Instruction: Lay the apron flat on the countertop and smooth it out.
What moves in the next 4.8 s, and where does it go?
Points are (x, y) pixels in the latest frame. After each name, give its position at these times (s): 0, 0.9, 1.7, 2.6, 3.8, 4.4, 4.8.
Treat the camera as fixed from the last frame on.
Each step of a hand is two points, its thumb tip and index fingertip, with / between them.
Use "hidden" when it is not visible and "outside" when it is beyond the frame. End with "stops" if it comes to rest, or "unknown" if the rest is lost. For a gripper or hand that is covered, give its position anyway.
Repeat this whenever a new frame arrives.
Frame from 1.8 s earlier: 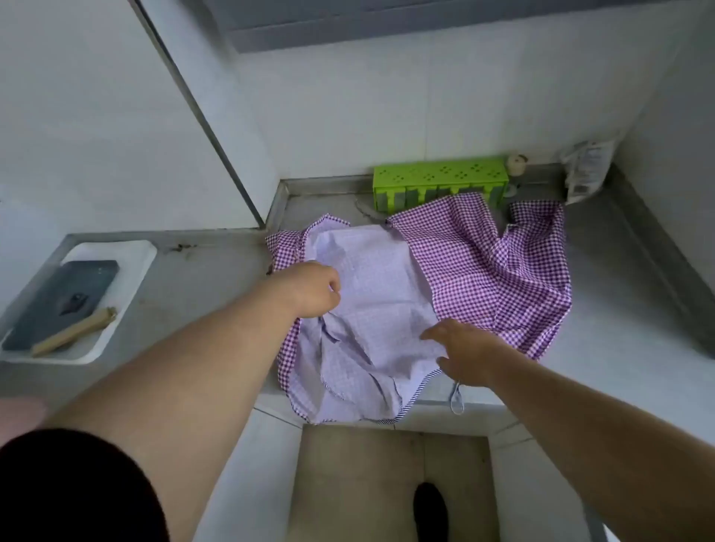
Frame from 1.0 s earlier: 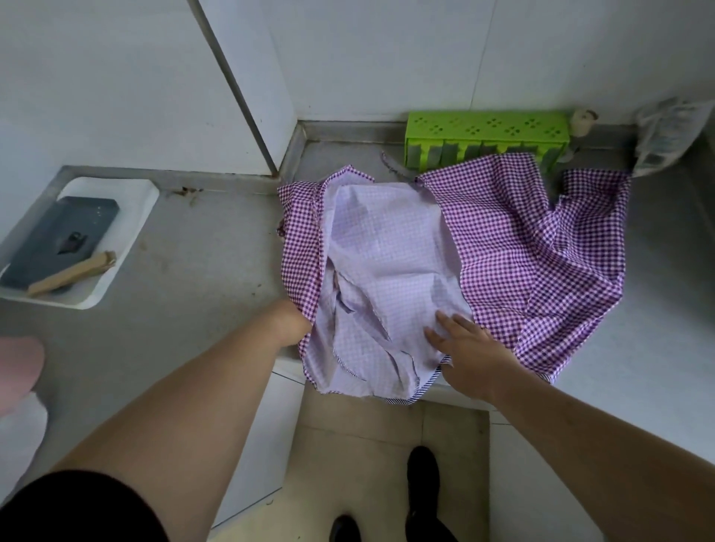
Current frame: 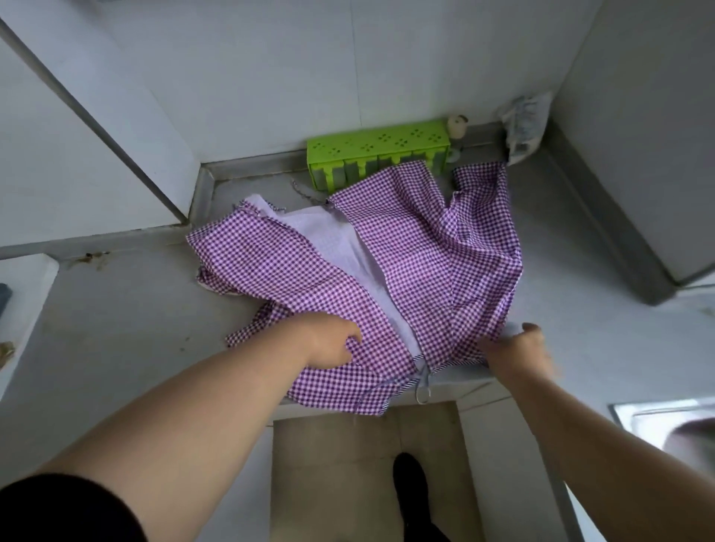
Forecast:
purple gingham long-sleeved apron: (380, 285) (364, 287) (326, 316) hidden outside outside outside
left hand: (353, 353)/(363, 335) (412, 276)/(421, 257) (311, 202)/(291, 242) unknown
right hand: (478, 337)/(520, 331) (396, 366)/(424, 335) (411, 282)/(418, 299) unknown

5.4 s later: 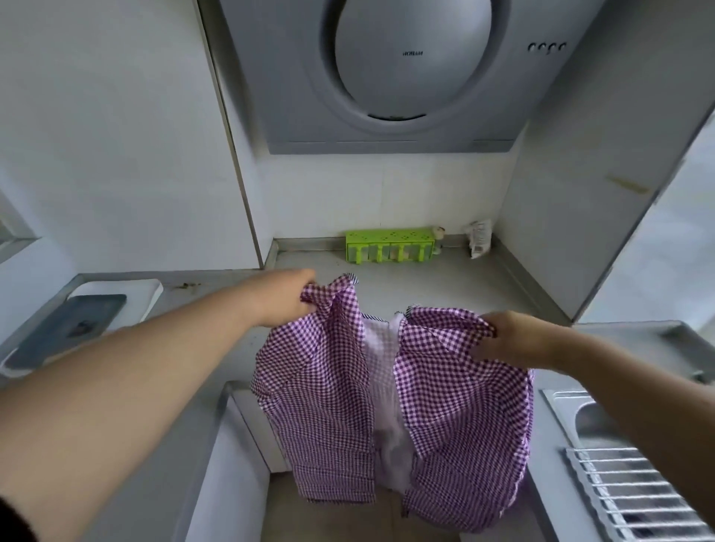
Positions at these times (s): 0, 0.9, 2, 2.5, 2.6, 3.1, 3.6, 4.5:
purple gingham long-sleeved apron: (393, 408) (406, 438) (365, 303) (376, 287) (376, 289) (377, 319) (377, 319) (373, 323)
left hand: (317, 306)/(312, 297) (322, 364)/(312, 372) (327, 224)/(317, 227) (332, 220)/(320, 222) (333, 223)/(322, 225) (342, 315)/(348, 298) (345, 342)/(352, 306) (377, 318)/(371, 300)
right hand: (470, 346)/(469, 347) (459, 385)/(455, 379) (422, 224)/(430, 238) (412, 233)/(420, 243) (413, 236)/(422, 244) (413, 264)/(417, 258) (403, 349)/(386, 344) (394, 333)/(384, 319)

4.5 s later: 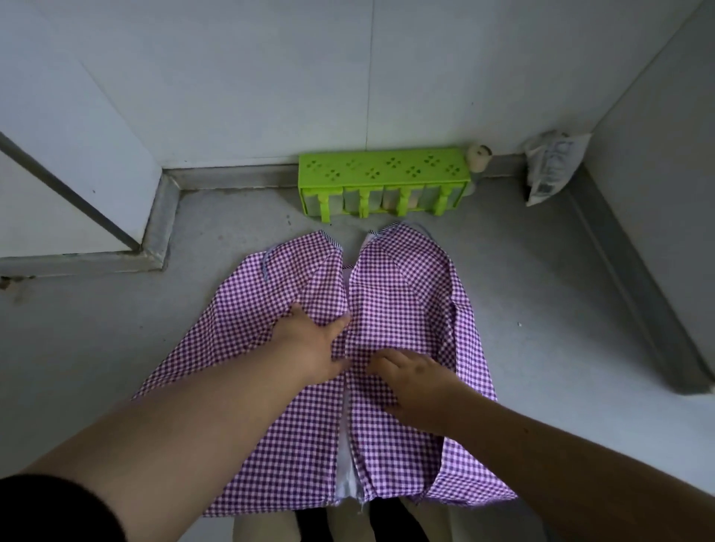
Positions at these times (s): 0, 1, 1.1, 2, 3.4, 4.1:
purple gingham long-sleeved apron: (349, 374) (385, 370) (388, 367) (381, 357) (365, 369) (369, 365)
left hand: (357, 359)/(348, 308) (371, 358)/(395, 307) (392, 355)/(394, 304) (442, 367)/(441, 303) (201, 430)/(218, 359) (261, 394)/(250, 356)
right hand: (386, 400)/(368, 362) (599, 301)/(585, 295) (614, 274)/(600, 255) (542, 332)/(525, 307) (324, 365)/(360, 297) (317, 367)/(357, 294)

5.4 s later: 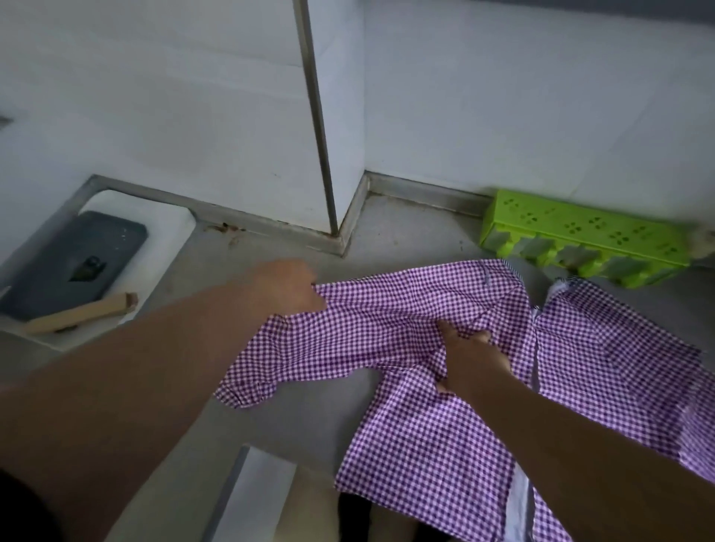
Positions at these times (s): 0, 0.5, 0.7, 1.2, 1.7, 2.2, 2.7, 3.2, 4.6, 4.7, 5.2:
purple gingham long-sleeved apron: (508, 402) (498, 396) (493, 397) (493, 397) (493, 397) (493, 397) (498, 405) (497, 406) (489, 396) stops
left hand: (324, 303)/(308, 300) (274, 259)/(267, 241) (305, 334)/(317, 312) (316, 353)/(298, 323) (365, 391)/(375, 331) (370, 394)/(376, 333) (384, 408)/(403, 339) (412, 453)/(450, 373) (451, 325)/(451, 304) (449, 315)/(444, 285) (452, 323)/(465, 274)
right hand: (434, 383)/(447, 317) (432, 378)/(444, 310) (430, 378)/(443, 310) (423, 379)/(428, 316) (454, 459)/(434, 422) (489, 499)/(474, 493) (504, 521)/(490, 499) (518, 513)/(507, 509) (599, 382)/(580, 371) (601, 377)/(589, 355) (592, 369)/(589, 331)

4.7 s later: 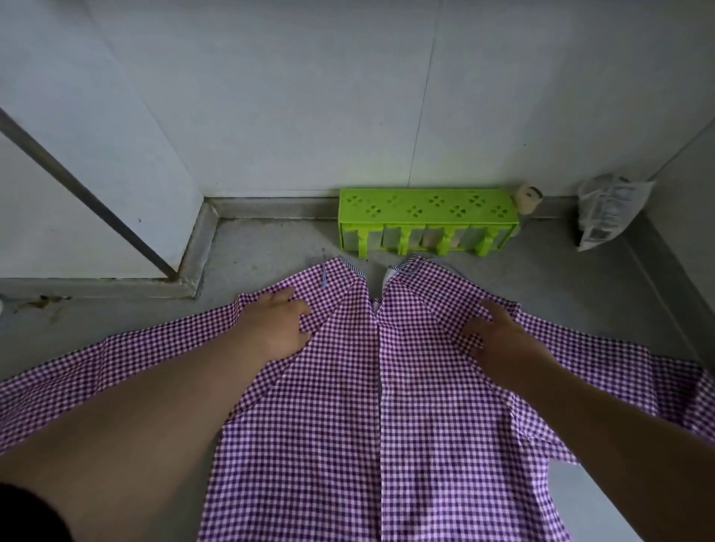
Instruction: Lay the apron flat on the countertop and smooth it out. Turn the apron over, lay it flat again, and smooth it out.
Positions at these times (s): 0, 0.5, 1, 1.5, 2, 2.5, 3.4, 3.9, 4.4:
purple gingham long-sleeved apron: (378, 402) (378, 402) (378, 402) (378, 396) (379, 395) (379, 395) (380, 429) (344, 493) hidden
left hand: (313, 332)/(309, 300) (321, 339)/(327, 284) (342, 367)/(343, 300) (340, 366)/(329, 295) (333, 313)/(322, 274) (298, 310)/(272, 287) (273, 309)/(264, 324) (230, 306)/(259, 322) unknown
right hand: (472, 351)/(459, 331) (460, 346)/(451, 309) (374, 302)/(377, 275) (352, 287)/(364, 289) (438, 290)/(436, 266) (473, 302)/(487, 274) (495, 294)/(495, 294) (496, 268)/(511, 262) unknown

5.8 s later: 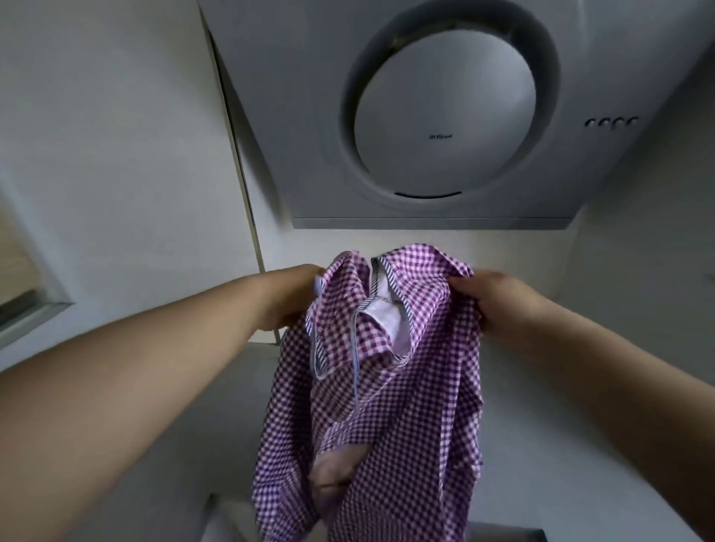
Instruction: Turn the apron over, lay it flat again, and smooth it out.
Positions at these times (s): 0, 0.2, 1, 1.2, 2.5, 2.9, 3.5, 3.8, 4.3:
purple gingham long-sleeved apron: (378, 408) (375, 431) (319, 494) (305, 526) (331, 442) (415, 422) (435, 435) (421, 444) (423, 447)
left hand: (323, 293)/(334, 306) (295, 321)/(301, 336) (326, 385)/(314, 368) (338, 432)/(355, 380) (327, 342)/(327, 346) (402, 338)/(395, 343) (429, 355)/(426, 353) (391, 354)/(378, 360) (359, 349)/(349, 356)
right hand: (447, 279)/(436, 293) (476, 311)/(470, 323) (378, 374)/(376, 386) (328, 394)/(322, 408) (469, 406)/(478, 415) (533, 394)/(549, 404) (459, 398)/(452, 379) (433, 408)/(461, 393) (415, 401)/(425, 378)

